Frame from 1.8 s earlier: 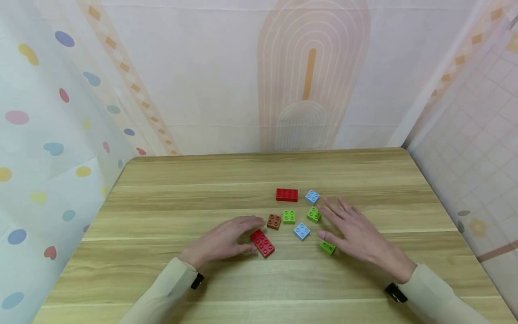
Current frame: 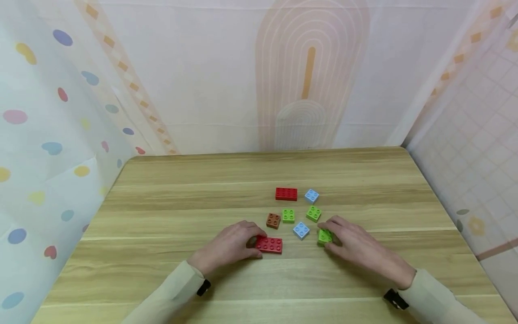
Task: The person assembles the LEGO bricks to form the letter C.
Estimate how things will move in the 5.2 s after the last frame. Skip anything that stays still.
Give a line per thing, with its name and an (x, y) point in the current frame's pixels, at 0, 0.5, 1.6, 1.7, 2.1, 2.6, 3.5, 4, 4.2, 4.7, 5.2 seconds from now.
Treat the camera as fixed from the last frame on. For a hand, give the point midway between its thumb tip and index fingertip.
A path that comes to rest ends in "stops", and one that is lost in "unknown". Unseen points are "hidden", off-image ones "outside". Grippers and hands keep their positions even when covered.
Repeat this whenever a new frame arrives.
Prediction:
red 2x4 LEGO brick: (270, 245) (270, 245) (270, 245) (270, 245) (269, 245) (269, 245) (269, 246) (270, 245) (274, 247) (287, 250) (288, 250)
lime green 2x2 LEGO brick: (325, 237) (311, 233) (289, 238) (287, 239) (284, 241) (283, 242) (283, 243) (285, 242) (288, 244) (302, 248) (303, 248)
left hand: (253, 245) (252, 243) (252, 245) (252, 244) (252, 244) (252, 244) (253, 244) (254, 245) (257, 246) (270, 250) (272, 251)
right hand: (309, 235) (296, 231) (275, 237) (273, 238) (269, 241) (268, 243) (268, 244) (268, 244) (273, 243) (287, 248) (287, 249)

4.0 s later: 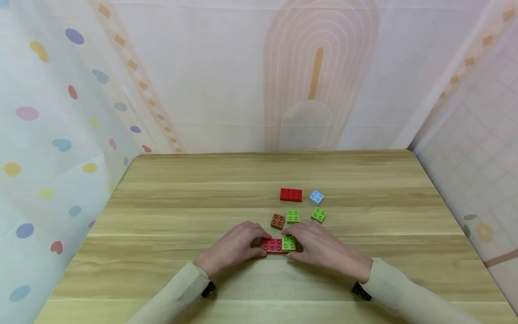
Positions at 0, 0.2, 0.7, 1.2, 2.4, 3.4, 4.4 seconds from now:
red 2x4 LEGO brick: (274, 246) (278, 247) (291, 251) (292, 251) (298, 245) (298, 245) hidden
lime green 2x2 LEGO brick: (289, 243) (293, 245) (306, 249) (308, 249) (313, 241) (313, 241) hidden
left hand: (258, 245) (261, 246) (274, 250) (276, 252) (266, 217) (267, 219) (264, 221)
right hand: (273, 244) (278, 244) (291, 249) (292, 249) (295, 240) (295, 240) unknown

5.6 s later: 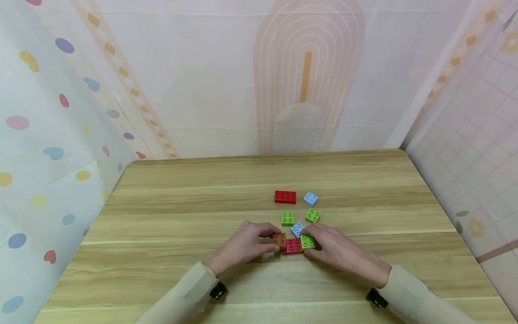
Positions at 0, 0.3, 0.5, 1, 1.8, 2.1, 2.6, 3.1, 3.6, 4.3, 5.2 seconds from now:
right hand: (290, 241) (290, 241) (290, 242) (290, 242) (290, 242) (288, 243) (290, 243) (291, 241) (292, 226) (286, 226) (284, 230)

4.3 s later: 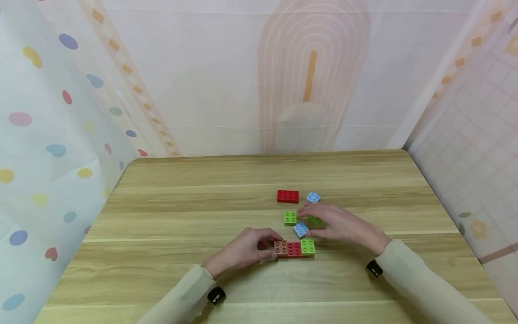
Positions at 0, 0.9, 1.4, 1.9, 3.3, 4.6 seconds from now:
light blue 2x2 LEGO brick: (301, 230) (301, 230) (303, 223) (304, 222) (292, 234) (283, 242)
right hand: (289, 226) (287, 230) (289, 223) (290, 222) (278, 234) (269, 242)

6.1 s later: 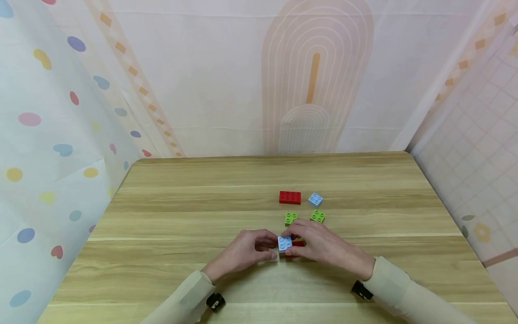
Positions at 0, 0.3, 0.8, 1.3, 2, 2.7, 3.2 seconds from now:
right hand: (272, 244) (272, 244) (273, 241) (274, 243) (278, 240) (278, 242) (287, 224)

